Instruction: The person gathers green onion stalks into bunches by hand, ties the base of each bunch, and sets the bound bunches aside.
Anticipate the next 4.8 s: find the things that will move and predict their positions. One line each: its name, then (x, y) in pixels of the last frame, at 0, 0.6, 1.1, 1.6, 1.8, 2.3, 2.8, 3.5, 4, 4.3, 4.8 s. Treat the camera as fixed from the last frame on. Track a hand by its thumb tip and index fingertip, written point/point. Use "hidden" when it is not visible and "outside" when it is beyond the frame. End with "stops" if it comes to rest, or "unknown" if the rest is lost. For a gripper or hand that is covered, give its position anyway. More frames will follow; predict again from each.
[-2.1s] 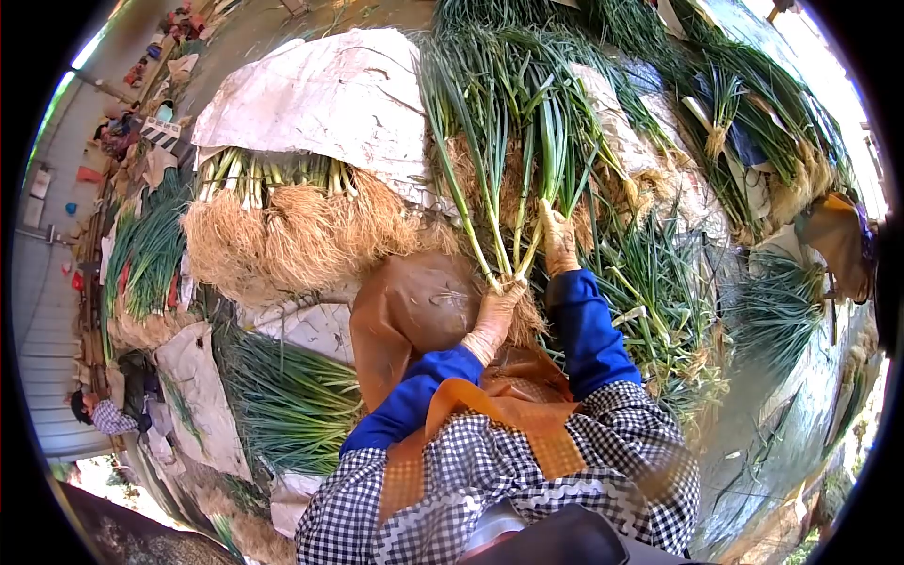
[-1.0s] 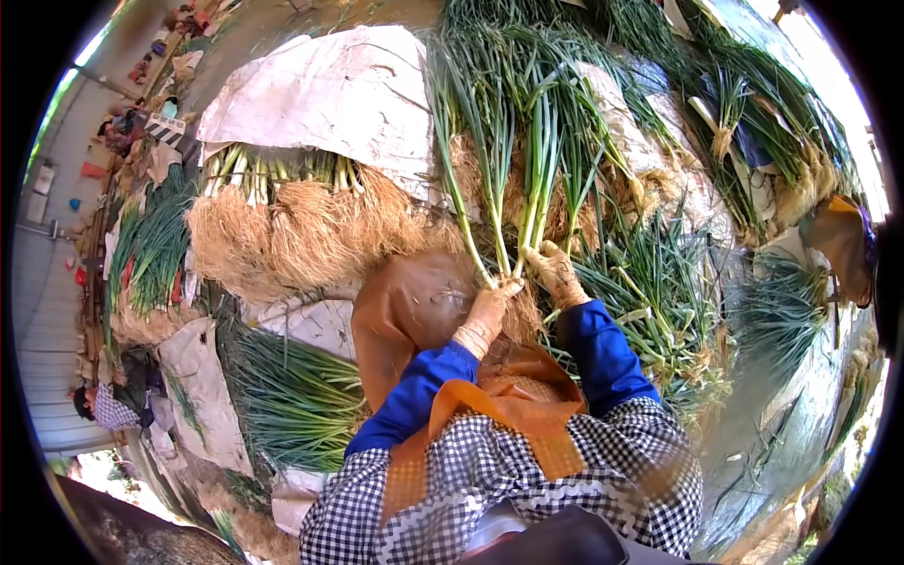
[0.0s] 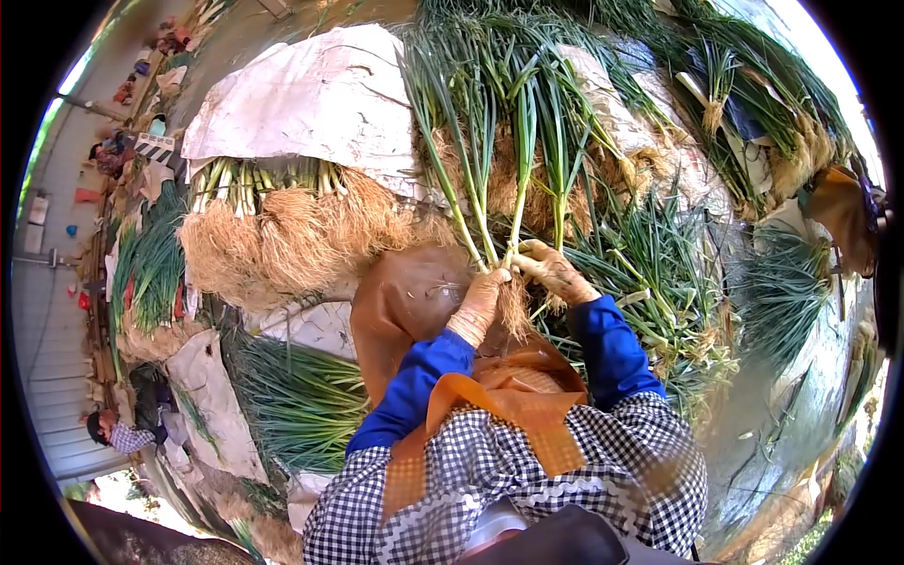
bunch of green onions: (487, 184) (493, 191) (489, 187) (485, 188) (477, 186) (503, 199) (503, 196) (502, 195) stops
left hand: (504, 272)/(510, 267) (510, 282)/(515, 273) (506, 277)/(511, 271) (501, 277)/(515, 262) (504, 274)/(510, 264) (530, 297)/(530, 284) (514, 290)/(518, 278) (521, 297)/(526, 282) (508, 288)/(519, 273) stops
right hand: (520, 257)/(521, 256) (530, 255)/(521, 258) (535, 201)/(542, 201) (563, 241)/(575, 242) (547, 235)/(553, 237) (549, 252)/(561, 269) (629, 296)/(635, 297) (535, 231)/(547, 247) (551, 202)/(546, 205) (543, 199)/(533, 197) (534, 239)/(532, 248)

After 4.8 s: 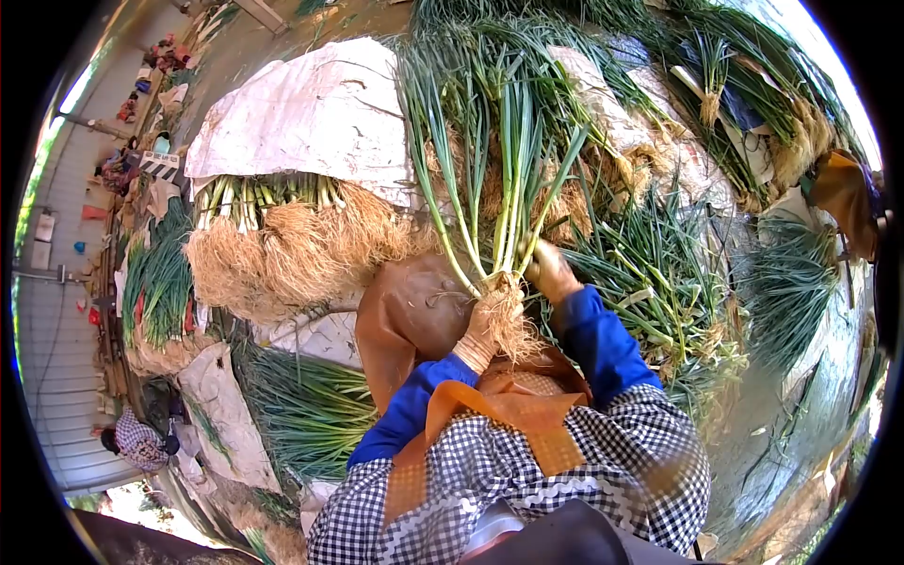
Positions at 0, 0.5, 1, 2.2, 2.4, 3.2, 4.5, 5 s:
bunch of green onions: (494, 195) (499, 197) (495, 195) (403, 181) (430, 193) (445, 193) (493, 195) (487, 194)
curved green onion stalk: hidden hidden hidden hidden hidden (579, 156) (606, 193) (604, 201)
left hand: (503, 289)/(512, 278) (509, 291)/(516, 275) (503, 292)/(511, 276) (454, 268)/(460, 255) (468, 277)/(474, 260) (501, 284)/(511, 260) (547, 284)/(549, 275) (536, 284)/(546, 272)
right hand: (532, 243)/(529, 252) (543, 278)/(546, 267) (539, 352)/(540, 347) (562, 219)/(565, 213) (593, 323)/(591, 314) (564, 198)/(559, 192) (569, 254)/(581, 265) (568, 237)/(567, 235)

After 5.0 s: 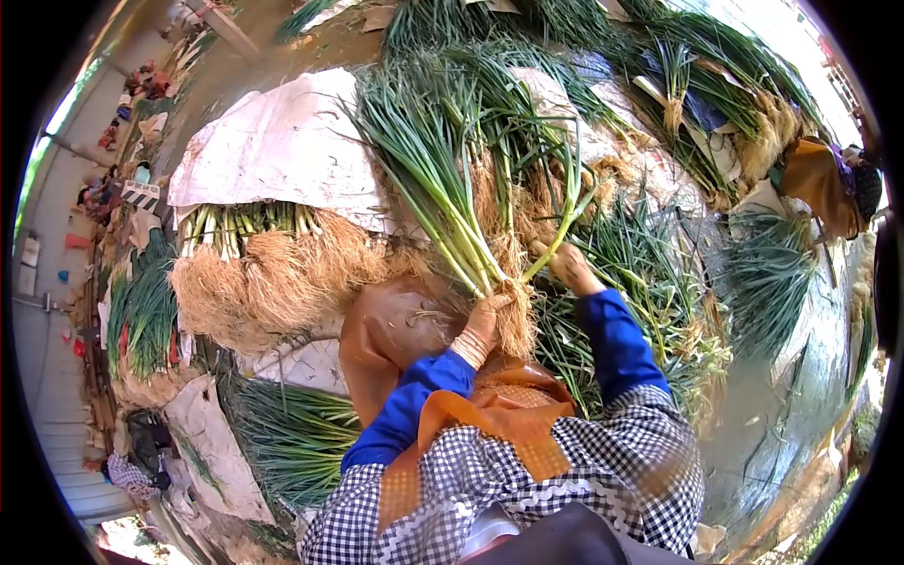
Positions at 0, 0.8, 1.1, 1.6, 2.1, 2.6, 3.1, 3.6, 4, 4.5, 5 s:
bunch of green onions: (458, 215) (448, 215) (446, 220) (440, 217) (435, 224) (437, 215) (440, 228) (438, 230) (444, 230) (455, 230) (459, 235)
curved green onion stalk: (571, 212) (576, 222) (565, 216) (566, 219) (549, 215) (565, 226) (505, 208) (496, 210) (553, 229) (577, 246) (576, 248)
left hand: (511, 297)/(519, 285) (492, 298)/(502, 286) (485, 298)/(494, 288) (489, 299)/(499, 286) (475, 300)/(486, 279) (479, 301)/(488, 291) (473, 309)/(482, 291) (460, 308)/(475, 287) (472, 312)/(485, 291) (498, 315)/(506, 306) (492, 315)/(506, 303)
right hand: (539, 250)/(538, 249) (508, 216)/(509, 216) (511, 263)/(502, 255) (493, 218)/(487, 225) (544, 329)/(547, 328) (493, 218)/(484, 222) (487, 263)/(487, 268) (555, 291)/(566, 293) (534, 259)/(519, 266) (523, 239)/(535, 244) (574, 354)/(579, 346)

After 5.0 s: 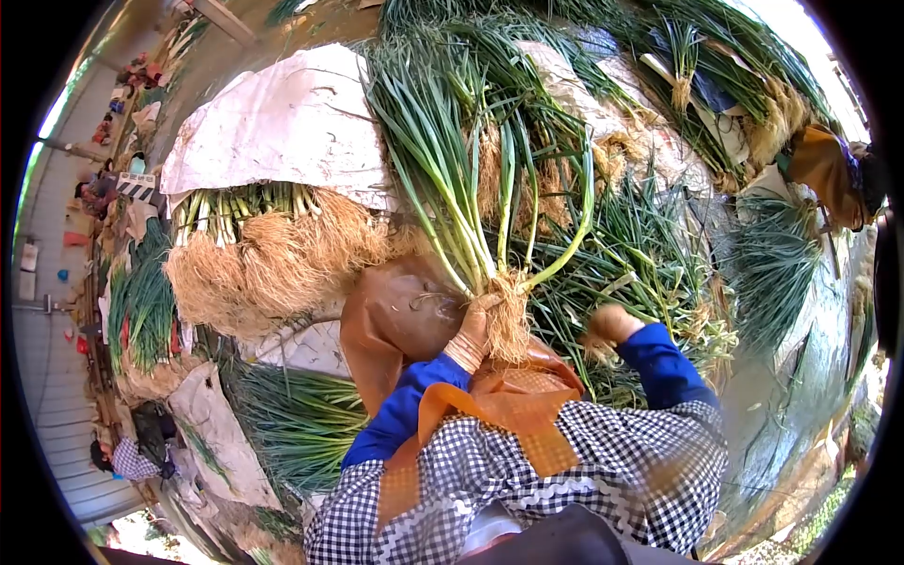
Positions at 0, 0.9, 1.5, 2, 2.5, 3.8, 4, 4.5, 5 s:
bunch of green onions: (463, 212) (464, 210) (463, 207) (463, 209) (355, 240) (307, 332) (310, 344) (318, 338) (318, 346)
left hand: (499, 295)/(513, 282) (494, 294)/(506, 278) (488, 291)/(503, 271) (481, 289)/(492, 271) (299, 346)/(298, 332) (191, 302)/(197, 266) (212, 327)/(214, 310) (228, 336)/(230, 320) (229, 351)/(232, 331)
right hand: (581, 334)/(586, 327) (516, 273)/(516, 266) (535, 284)/(527, 268) (525, 322)/(529, 332) (542, 235)/(538, 221) (236, 317)/(252, 307) (247, 292)/(277, 300) (275, 281)/(256, 254) (216, 237)/(207, 235)

